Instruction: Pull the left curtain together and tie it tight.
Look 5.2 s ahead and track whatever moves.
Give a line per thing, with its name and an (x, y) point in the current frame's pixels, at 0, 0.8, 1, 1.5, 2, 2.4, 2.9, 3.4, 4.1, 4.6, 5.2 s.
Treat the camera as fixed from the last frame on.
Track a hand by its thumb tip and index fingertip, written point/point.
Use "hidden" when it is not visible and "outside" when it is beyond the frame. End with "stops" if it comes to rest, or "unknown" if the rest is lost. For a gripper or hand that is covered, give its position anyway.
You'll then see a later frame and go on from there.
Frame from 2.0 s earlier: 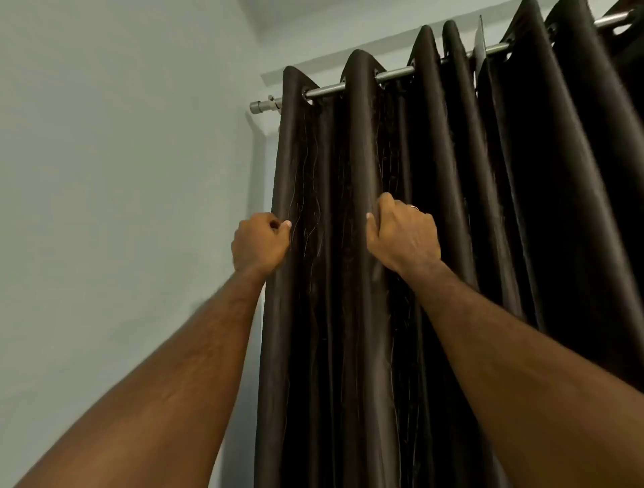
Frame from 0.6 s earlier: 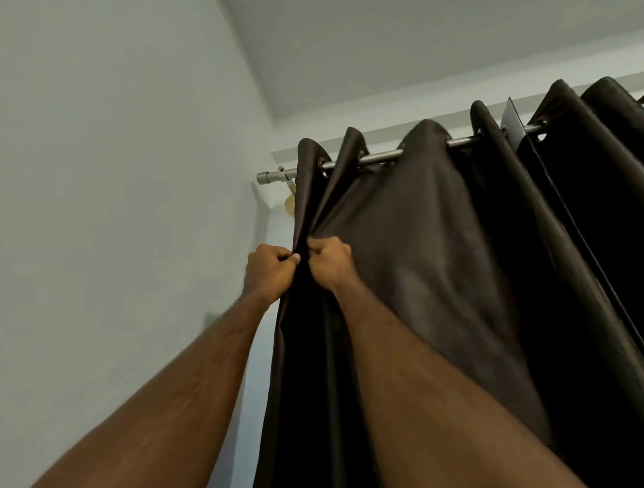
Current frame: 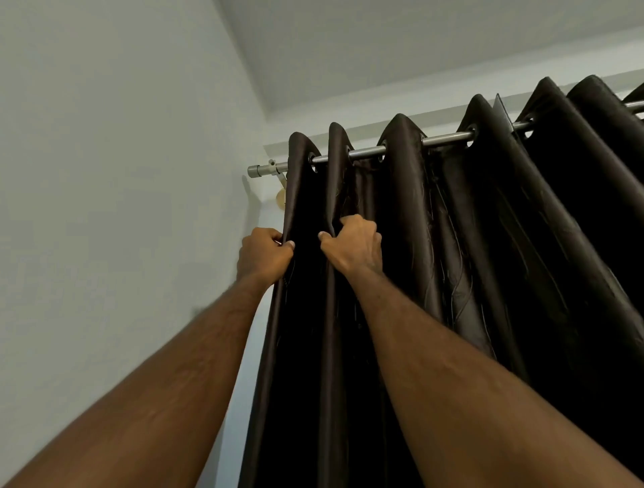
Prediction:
dark brown eyelet curtain: (367, 292) (362, 300) (373, 300) (378, 301) (335, 303) (357, 301) (325, 305) (320, 341) outside outside outside
left hand: (292, 242)/(289, 242) (312, 223)/(303, 236) (317, 230)/(301, 231) (319, 244)/(301, 236) (306, 245)/(303, 246) (321, 256)/(304, 243) (310, 268)/(306, 248) (311, 288)/(302, 273) outside outside outside
right hand: (323, 231)/(338, 231) (312, 225)/(308, 229) (377, 200)/(381, 192) (412, 225)/(410, 218) (313, 238)/(310, 236) (391, 206)/(408, 182) (342, 229)/(337, 228) (320, 281)/(330, 254) outside outside outside

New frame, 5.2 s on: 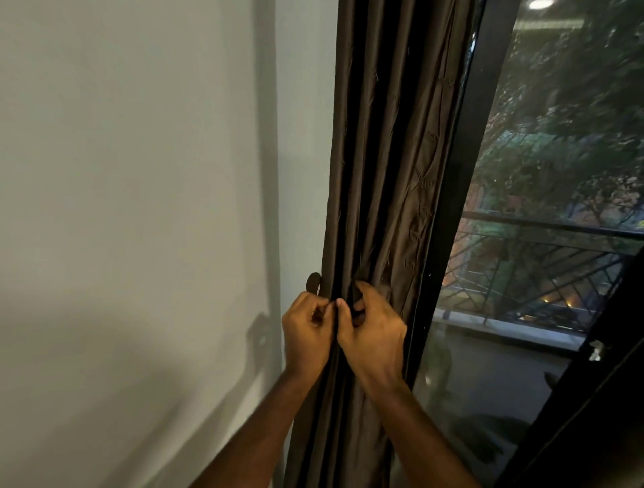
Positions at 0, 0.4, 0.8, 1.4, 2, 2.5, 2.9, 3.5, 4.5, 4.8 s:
dark brown eyelet curtain: (374, 231) (372, 241) (377, 248) (382, 246) (385, 248) (382, 245) (388, 241) (386, 238) (386, 237) (382, 234)
left hand: (329, 301)/(328, 311) (330, 310)/(331, 321) (342, 322)/(344, 330) (358, 286)/(350, 278) (346, 293)/(339, 277) (354, 304)/(347, 304) (345, 300)/(340, 286) (333, 306)/(346, 296) (340, 301)/(346, 280) (341, 303)/(350, 289)
right hand: (342, 298)/(355, 284) (341, 315)/(343, 312) (350, 320)/(347, 314) (357, 327)/(354, 330) (379, 331)/(372, 328) (348, 344)/(349, 345) (392, 303)/(413, 285) (376, 318)/(375, 322) (408, 300)/(431, 280) (395, 309)/(394, 301)

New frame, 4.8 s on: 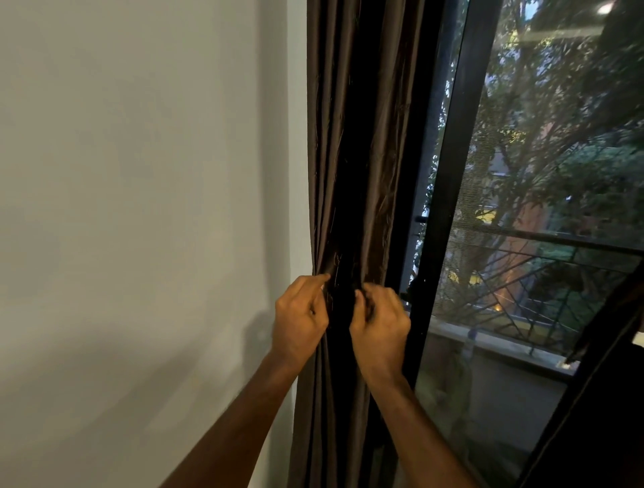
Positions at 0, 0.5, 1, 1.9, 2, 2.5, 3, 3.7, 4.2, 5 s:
dark brown eyelet curtain: (352, 231) (352, 233) (351, 227) (354, 230) (353, 230) (352, 230) (355, 232) (339, 231) (329, 231) (331, 230)
left hand: (315, 285)/(323, 274) (335, 278)/(335, 283) (329, 278)/(326, 270) (326, 280)/(331, 278) (325, 280)/(330, 278) (327, 278)/(321, 292) (325, 282)/(322, 284) (322, 284)/(331, 282) (309, 289)/(310, 293) (303, 282)/(301, 292)
right hand: (360, 294)/(359, 288) (339, 303)/(337, 307) (347, 307)/(340, 302) (337, 306)/(334, 293) (337, 306)/(334, 293) (343, 313)/(332, 297) (381, 294)/(386, 291) (329, 318)/(328, 299) (346, 301)/(351, 279) (359, 289)/(367, 275)

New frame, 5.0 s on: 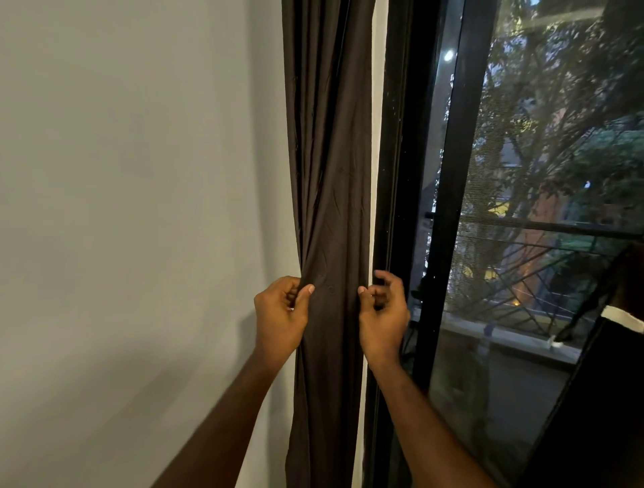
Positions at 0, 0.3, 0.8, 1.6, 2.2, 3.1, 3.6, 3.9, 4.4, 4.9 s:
dark brown eyelet curtain: (333, 231) (331, 231) (332, 230) (335, 230) (336, 228) (327, 236) (324, 234) (325, 232) (327, 235) (336, 250)
brown fabric tie strap: hidden hidden hidden hidden hidden (348, 296) (348, 296) (348, 296) (334, 321) (335, 347)
left hand: (307, 284)/(306, 295) (310, 288)/(309, 296) (311, 279)/(312, 284) (323, 280)/(319, 301) (314, 289)/(315, 297) (319, 284)/(323, 293) (316, 290)/(315, 296) (317, 293)/(319, 285) (323, 304)/(323, 304) (332, 325)/(337, 319)
right hand: (363, 289)/(371, 275) (352, 287)/(355, 276) (349, 302)/(349, 295) (317, 312)/(311, 303) (358, 290)/(360, 285) (318, 315)/(318, 300) (337, 313)/(326, 303) (341, 297)/(345, 278) (336, 308)/(334, 299) (347, 324)/(342, 311)

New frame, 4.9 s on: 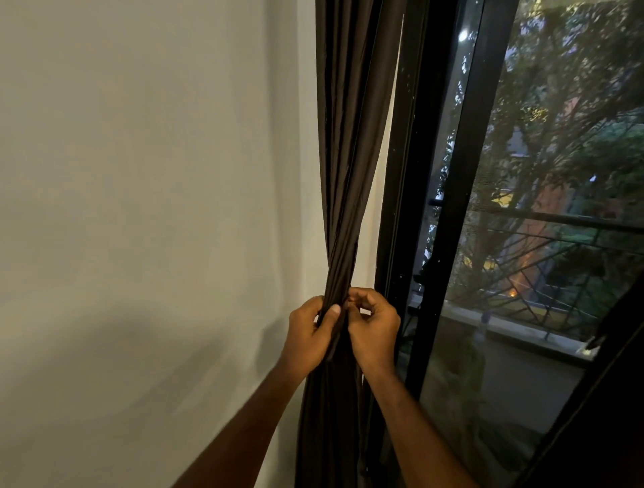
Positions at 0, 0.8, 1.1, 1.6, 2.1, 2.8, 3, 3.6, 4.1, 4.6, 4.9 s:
dark brown eyelet curtain: (343, 231) (349, 228) (354, 226) (352, 222) (353, 225) (353, 256) (364, 270) (387, 297) (355, 290) (340, 273) (328, 267)
brown fabric tie strap: (339, 327) (351, 312) (356, 313) (351, 293) (346, 295) (336, 305) (335, 311) (353, 322) (351, 319) (346, 304) (338, 300)
left hand: (337, 306)/(341, 300) (349, 315)/(357, 305) (354, 311)/(362, 295) (351, 296)/(355, 294) (354, 287)/(333, 283) (320, 309)/(328, 314) (319, 323)/(324, 323) (355, 323)/(354, 328) (343, 315)/(340, 333) (336, 300)/(343, 313) (323, 296)/(334, 308)
right hand: (352, 306)/(347, 292) (370, 285)/(358, 275) (360, 282)/(337, 282) (375, 295)/(370, 313) (365, 294)/(354, 302) (343, 306)/(326, 315) (340, 315)/(324, 326) (346, 326)/(335, 329) (349, 341)/(334, 333) (350, 325)/(351, 293) (342, 314)/(352, 294)

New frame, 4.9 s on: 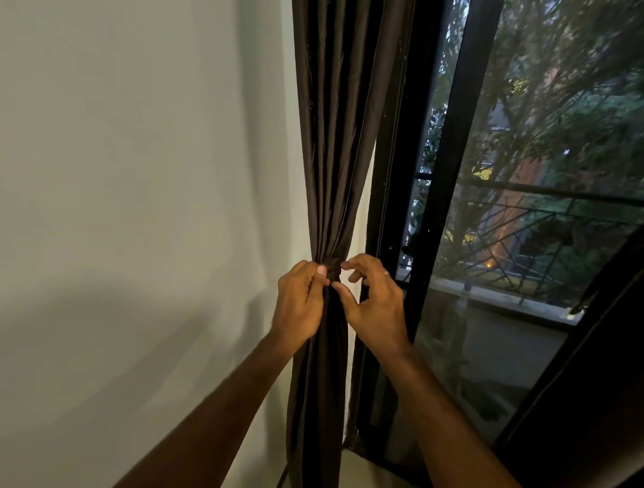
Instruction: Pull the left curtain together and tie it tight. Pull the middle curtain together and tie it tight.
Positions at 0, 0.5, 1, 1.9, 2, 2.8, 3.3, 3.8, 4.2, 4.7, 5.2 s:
dark brown eyelet curtain: (331, 226) (318, 229) (323, 229) (330, 227) (330, 224) (353, 243) stops
brown fabric tie strap: (333, 268) (320, 272) (326, 278) (324, 276) (326, 270) (339, 257) (370, 260) (370, 260) hidden hidden hidden
left hand: (318, 265)/(328, 277) (321, 273)/(315, 283) (320, 271)/(317, 279) (311, 261)/(326, 270) (315, 249)/(325, 264) (315, 234)/(322, 239) (381, 209)/(370, 225) (596, 176)/(571, 194) outside unknown
right hand: (338, 282)/(348, 261) (328, 280)/(319, 277) (332, 280)/(322, 275) (325, 280)/(326, 294) (329, 276)/(334, 297) (345, 274)/(357, 290) (415, 235)/(422, 243) (609, 203)/(618, 212) outside unknown

